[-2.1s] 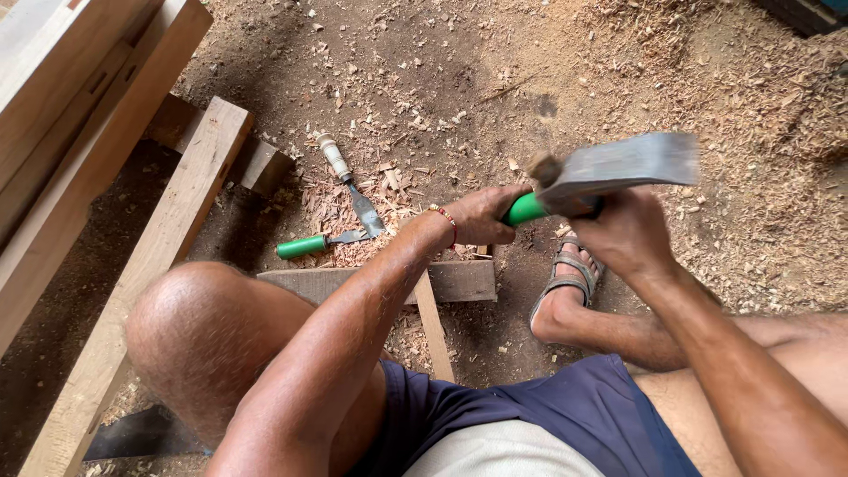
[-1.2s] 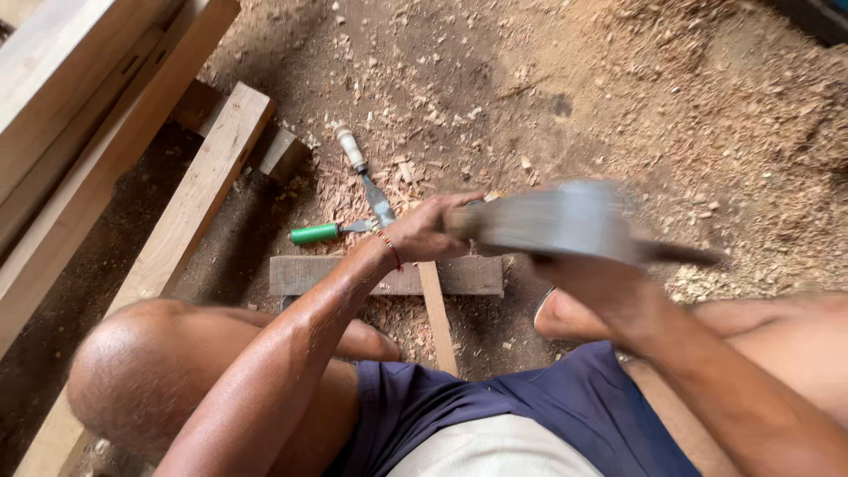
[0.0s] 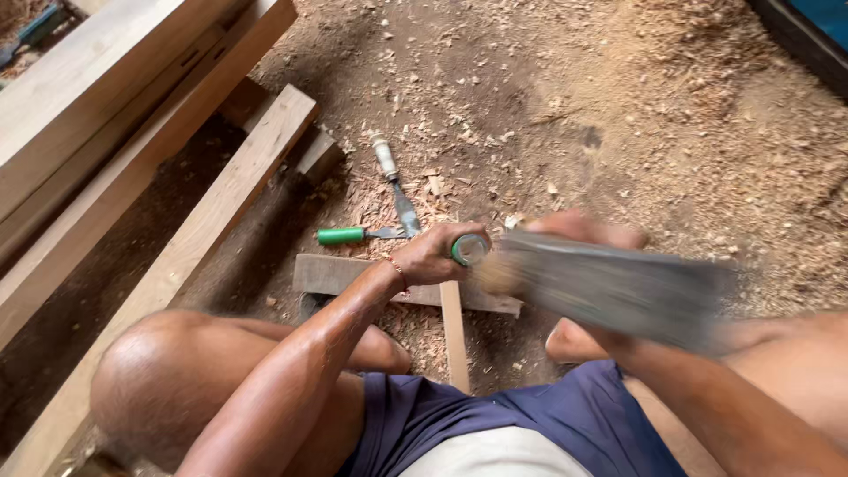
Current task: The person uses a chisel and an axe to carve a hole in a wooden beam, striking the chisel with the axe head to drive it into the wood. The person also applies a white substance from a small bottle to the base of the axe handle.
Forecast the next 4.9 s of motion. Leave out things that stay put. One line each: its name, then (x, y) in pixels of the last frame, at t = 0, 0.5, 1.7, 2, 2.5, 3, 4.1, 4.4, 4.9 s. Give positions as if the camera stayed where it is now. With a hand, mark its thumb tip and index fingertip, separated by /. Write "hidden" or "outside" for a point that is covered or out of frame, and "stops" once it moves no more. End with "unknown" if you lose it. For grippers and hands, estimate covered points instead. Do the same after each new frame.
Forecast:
axe (adze) with steel head and wooden handle: (583, 281) (498, 255) (559, 238) (543, 239) (535, 247) (537, 256) (536, 253) (557, 226) (558, 234)
long green-handled chisel: (466, 250) hidden (451, 260) (388, 157) (360, 221) (374, 249) (393, 221) stops
left hand: (474, 277)/(487, 248) (456, 265)/(477, 237) (482, 271)/(465, 256) (418, 135)/(395, 136) (351, 190)/(328, 197) (377, 230)/(342, 220) (400, 203)/(395, 187) (431, 216)/(426, 211) (394, 191)/(401, 184)
right hand: (518, 256)/(533, 249) (493, 256)/(504, 248) (505, 229)/(502, 223) (498, 229)/(499, 227) (491, 240)/(493, 234) (492, 246)/(495, 240) (490, 246)/(495, 244) (510, 217)/(507, 212) (514, 218)/(518, 216)

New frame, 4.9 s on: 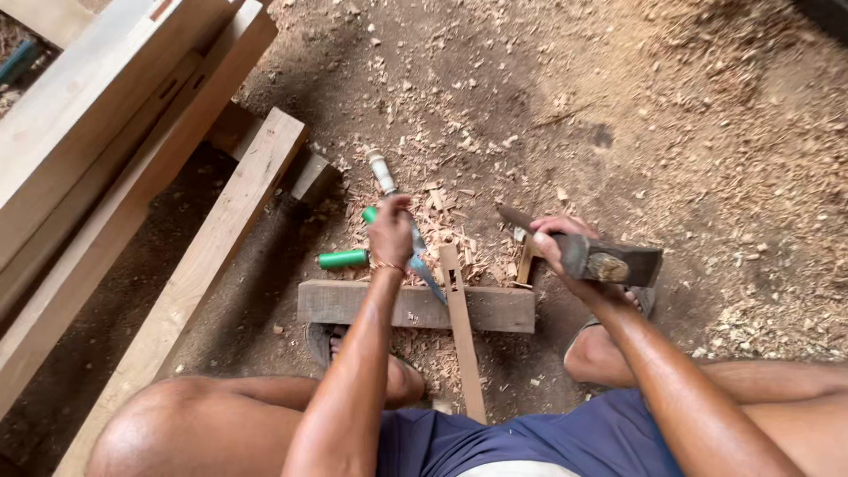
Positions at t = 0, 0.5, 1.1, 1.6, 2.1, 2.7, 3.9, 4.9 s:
axe (adze) with steel head and wooden handle: (586, 257) (581, 259) (587, 262) (587, 259) (603, 258) (601, 256) (597, 263) (594, 264)
wide white-handled chisel: (391, 191) (386, 188) (374, 133) (424, 202) (471, 246) (471, 264) (494, 267) (482, 270)
left hand: (403, 210)/(409, 202) (398, 187)/(363, 170) (389, 125)/(379, 117) (443, 227)/(445, 182) (484, 271)/(500, 243) (467, 292)/(511, 255) (487, 299)/(509, 268) (489, 300)/(507, 280)

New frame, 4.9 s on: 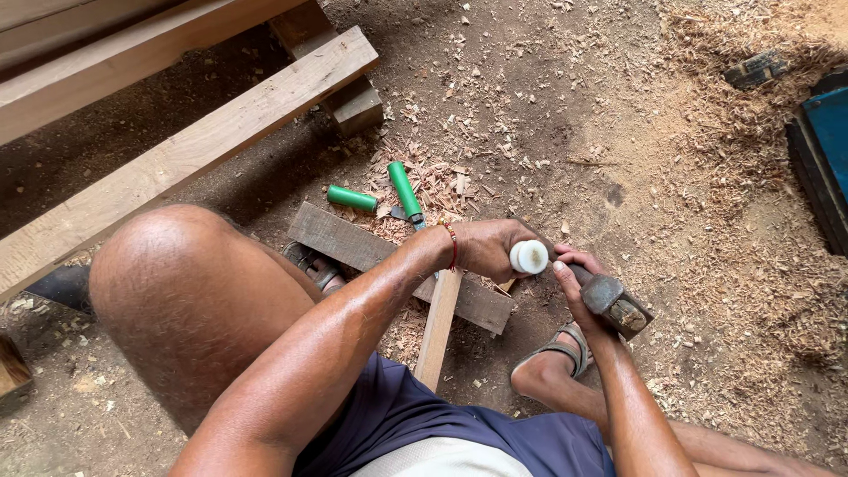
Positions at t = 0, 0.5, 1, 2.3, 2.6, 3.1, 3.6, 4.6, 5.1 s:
wide white-handled chisel: (523, 257) (520, 240) (529, 243) (529, 260) (529, 258) (530, 260) (531, 260) (532, 268) (532, 270)
left hand: (519, 284)/(542, 275) (518, 267)/(541, 258) (529, 270)/(552, 254) (517, 285)/(544, 270) (518, 283)/(546, 270) (517, 283)/(549, 268) (517, 285)/(550, 268) (521, 284)/(542, 274) (518, 286)/(540, 276)

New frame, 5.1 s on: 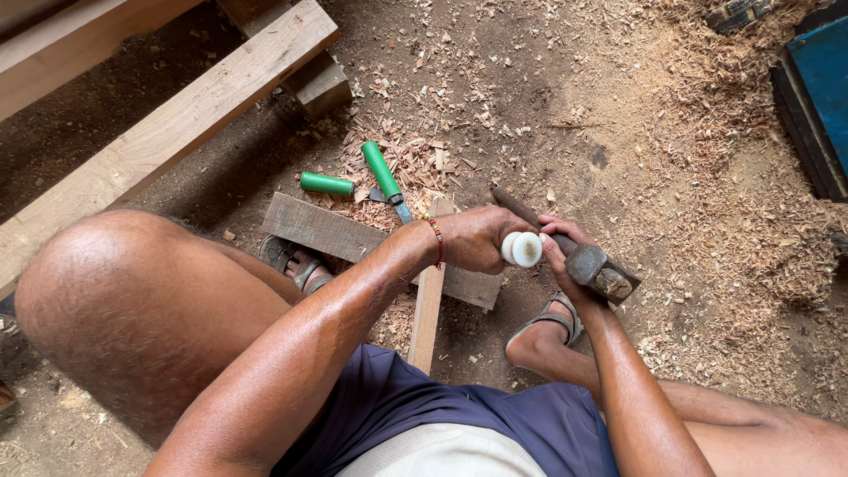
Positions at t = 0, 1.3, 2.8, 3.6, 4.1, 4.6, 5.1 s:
axe (adze) with steel head and wooden handle: (591, 268) (653, 264) (572, 256) (635, 267) (572, 245) (570, 268) (571, 262)
wide white-handled chisel: (517, 249) (507, 236) (489, 243) (448, 110) (379, 116) (425, 121) (417, 130)
left hand: (503, 266)/(525, 255) (496, 263)/(515, 255) (497, 264)/(507, 258) (475, 97)/(459, 73) (346, 70)/(349, 88) (397, 72)/(360, 71) (359, 168)/(365, 152)
right hand: (539, 241)/(541, 231) (570, 229)/(579, 235) (541, 258)/(555, 237) (572, 232)/(587, 232) (531, 217)/(536, 214) (530, 233)/(531, 226) (535, 232)/(535, 225)

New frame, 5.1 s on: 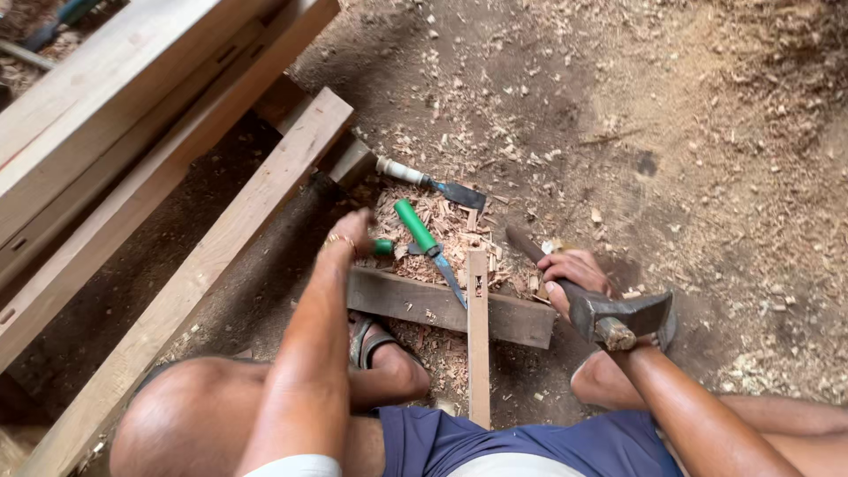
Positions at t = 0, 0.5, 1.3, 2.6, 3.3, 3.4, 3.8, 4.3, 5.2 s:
axe (adze) with steel head and wooden handle: (599, 314) (599, 315) outside (786, 373) (596, 325) (603, 326) (546, 315) (547, 312) (655, 310)
short green-handled chisel: (388, 248) (381, 241) (511, 246) (517, 271) (510, 283) (509, 278) (488, 278) (493, 276) (505, 271)
left hand: (371, 241)/(374, 223) (357, 258)/(355, 237) (524, 301)/(535, 273) (510, 325)/(527, 303) (502, 334)/(523, 302) (504, 326)/(510, 316) (511, 329)/(523, 316) (498, 312)/(499, 296) (518, 328)/(531, 305)
right hand: (550, 287)/(548, 279) (548, 292)/(548, 284) (741, 363)/(808, 343) (632, 329)/(653, 335) (554, 333)/(552, 319) (550, 331)/(546, 318) (542, 324)/(543, 310) (541, 324)/(538, 322) (561, 330)/(589, 323)

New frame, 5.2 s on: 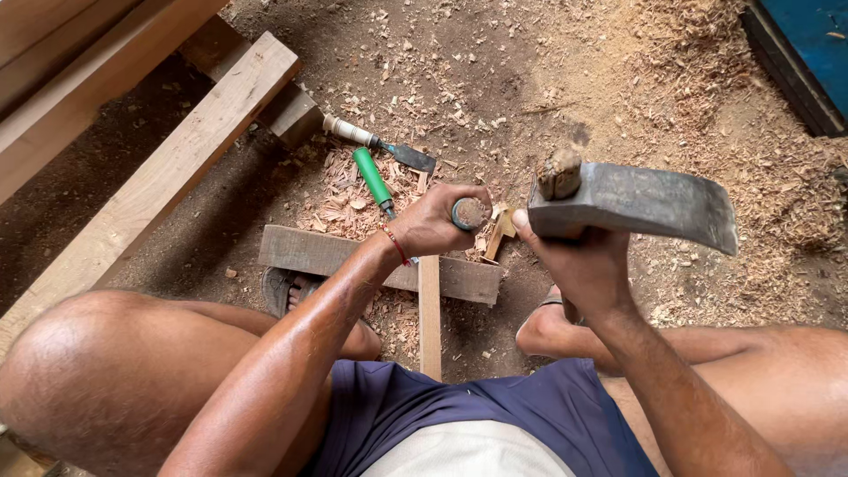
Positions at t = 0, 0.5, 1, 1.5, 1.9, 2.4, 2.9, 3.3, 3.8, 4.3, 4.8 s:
axe (adze) with steel head and wooden handle: (596, 201) (578, 209) (508, 230) (532, 240) (534, 216) (631, 194) (620, 195) (597, 198) (527, 229) (497, 237) (517, 237)
short green-handled chisel: (465, 215) (464, 226) (464, 233) (464, 240) (464, 245) (474, 211) (474, 218) (473, 227) (453, 232) hidden hidden
left hand: (478, 241)/(491, 219) (462, 250)/(484, 224) (476, 246)/(484, 232) (463, 238)/(477, 228) (476, 250)/(478, 251) (482, 239)/(497, 214) (478, 246)/(491, 225) (481, 258)/(496, 231) (466, 251)/(473, 234) (465, 247)/(470, 236) (459, 232)/(469, 219)
right hand: (518, 226)/(542, 221) (507, 231)/(525, 212) (498, 230)/(493, 208) (503, 229)/(509, 207) (501, 209)/(516, 183) (544, 216)/(561, 195) (533, 218)/(548, 198) (521, 226)/(540, 215) (499, 233)/(492, 214) (489, 250)/(485, 224) (472, 236)/(483, 201)

